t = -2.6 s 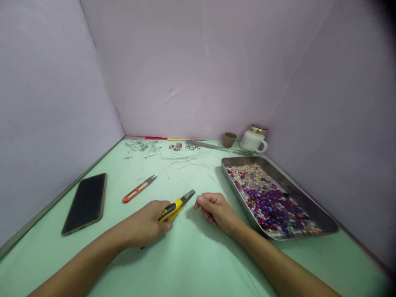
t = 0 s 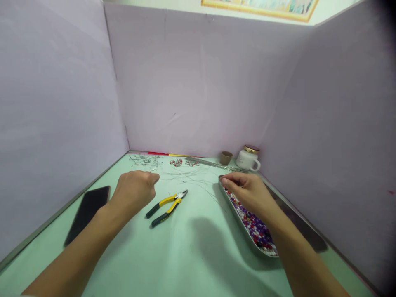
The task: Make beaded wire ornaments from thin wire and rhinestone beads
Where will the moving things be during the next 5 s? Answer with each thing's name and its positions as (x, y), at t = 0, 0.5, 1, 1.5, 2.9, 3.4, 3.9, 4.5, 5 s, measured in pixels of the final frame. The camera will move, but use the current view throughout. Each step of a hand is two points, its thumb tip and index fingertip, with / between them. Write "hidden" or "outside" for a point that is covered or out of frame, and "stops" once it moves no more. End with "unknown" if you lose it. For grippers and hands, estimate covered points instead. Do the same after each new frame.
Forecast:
yellow and black pliers: (168, 207) (168, 207) (168, 207) (176, 202) (179, 205) (179, 211) (178, 210) (172, 202) (151, 179)
long thin wire: (198, 177) (196, 186) (200, 209) (219, 187) (218, 192) (216, 223) (218, 229) stops
left hand: (147, 186)/(150, 193) (147, 187)/(149, 195) (172, 189)/(185, 172) (171, 215)/(172, 209) (174, 223)/(179, 216) (167, 229)/(174, 224) (171, 228)/(176, 225) (162, 219)/(171, 212) (154, 195)/(156, 185)
right hand: (224, 180)/(220, 184) (214, 190)/(210, 193) (192, 200)/(190, 205) (214, 185)/(210, 187) (210, 193)/(212, 183) (201, 198)/(199, 211) (202, 203)/(201, 211) (205, 206)/(206, 214) (206, 213)/(208, 222)

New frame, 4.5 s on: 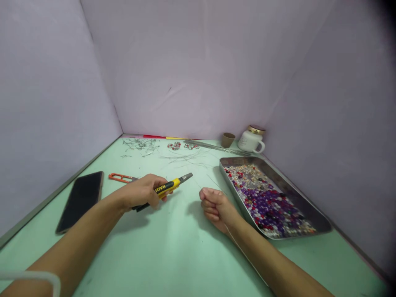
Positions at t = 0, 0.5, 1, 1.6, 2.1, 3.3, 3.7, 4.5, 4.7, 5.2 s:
yellow and black pliers: (167, 188) (143, 164) (174, 196) (143, 166) (174, 196) (142, 166) (184, 208) (180, 206) (183, 208) (179, 205)
long thin wire: (217, 213) (217, 212) (222, 218) (220, 219) (227, 221) (229, 220) (231, 224) (232, 230) (231, 232) (227, 237)
left hand: (156, 206)/(167, 198) (147, 180)/(150, 170) (165, 218)/(176, 209) (144, 182)/(150, 173) (164, 217)/(176, 207) (140, 182)/(147, 171) (171, 231)/(182, 217) (165, 227)/(176, 217) (168, 228)/(180, 221) (165, 223)/(175, 216)
right hand: (204, 191)/(205, 199) (205, 198)/(206, 207) (207, 193)/(206, 202) (206, 196)/(205, 206) (211, 193)/(211, 200) (213, 194)/(216, 202) (213, 193)/(215, 200) (211, 194)/(211, 202) (208, 193)/(206, 202) (208, 188)/(197, 195)

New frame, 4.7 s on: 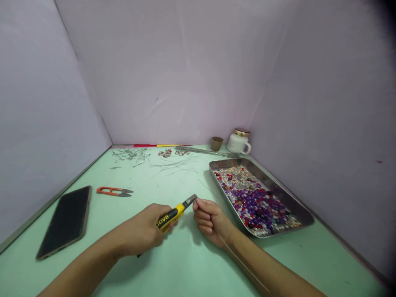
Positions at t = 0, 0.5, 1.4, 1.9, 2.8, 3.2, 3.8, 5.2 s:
long thin wire: (220, 236) (217, 242) (213, 235) (212, 235) (224, 229) (223, 228) (223, 229) (215, 224)
right hand: (197, 199)/(195, 207) (197, 194)/(188, 202) (195, 201)/(194, 211) (194, 206)/(198, 219) (203, 198)/(206, 204) (201, 201)/(206, 205) (201, 198)/(205, 205) (198, 201)/(198, 208)

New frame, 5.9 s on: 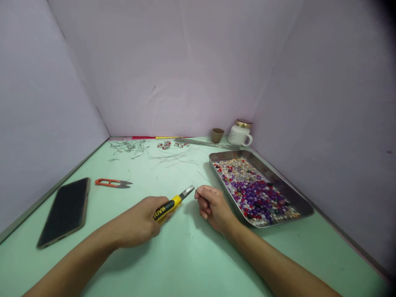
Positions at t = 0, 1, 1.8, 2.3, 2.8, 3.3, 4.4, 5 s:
yellow and black pliers: (169, 207) (170, 207) (168, 203) (168, 200) (156, 195) (168, 208) (158, 201) (133, 179)
long thin wire: (214, 214) (215, 216) (215, 214) (215, 213) (206, 209) (212, 217) (204, 214) (206, 217)
left hand: (153, 230)/(163, 222) (155, 226)/(163, 220) (153, 222)/(162, 215) (156, 221)/(165, 214) (146, 214)/(158, 207) (153, 229)/(163, 222) (148, 222)/(153, 209) (132, 194)/(141, 183)
right hand: (198, 190)/(197, 198) (198, 190)/(200, 198) (200, 191)/(205, 197) (199, 191)/(204, 197) (201, 187)/(196, 200) (193, 191)/(194, 201) (191, 195)/(192, 204) (191, 195)/(191, 206)

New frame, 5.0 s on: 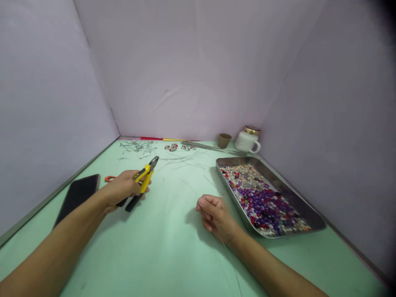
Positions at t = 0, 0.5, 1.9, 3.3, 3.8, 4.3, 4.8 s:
yellow and black pliers: (142, 177) (158, 185) (137, 211) stops
long thin wire: (213, 221) (200, 212) (175, 217) (176, 220) (176, 200) (187, 181) (178, 171)
left hand: (142, 193)/(150, 183) (164, 194)/(159, 192) (176, 197)/(173, 200) (180, 200)/(177, 203) (177, 177)/(173, 183) (173, 163)/(171, 167) (173, 170)/(173, 175)
right hand: (199, 198)/(199, 209) (202, 191)/(198, 195) unknown

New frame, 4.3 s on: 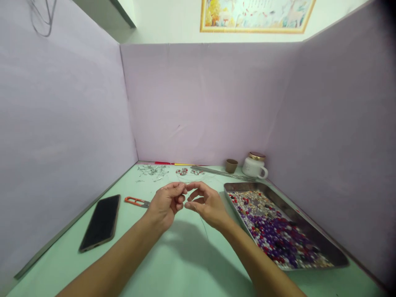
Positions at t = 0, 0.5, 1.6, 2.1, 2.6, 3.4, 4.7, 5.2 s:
yellow and black pliers: (160, 222) (160, 222) (160, 222) (160, 222) (160, 222) (160, 222) (160, 222) (175, 208)
long thin wire: (197, 202) (189, 193) (195, 205) (198, 195) (199, 193) (198, 199) (206, 229) (219, 237)
left hand: (186, 186)/(184, 190) (186, 192)/(186, 197) (181, 214)/(179, 221) (186, 195)/(188, 204) (188, 201)/(189, 206) (190, 201)/(187, 206) (200, 213)/(198, 216) (178, 211)/(178, 206)
right hand: (186, 204)/(187, 189) (194, 188)/(190, 189) (204, 180)/(196, 181) (214, 172)/(210, 174) (215, 172)/(212, 173) (213, 173)/(207, 172) (199, 222)/(201, 222) (212, 225)/(213, 225)

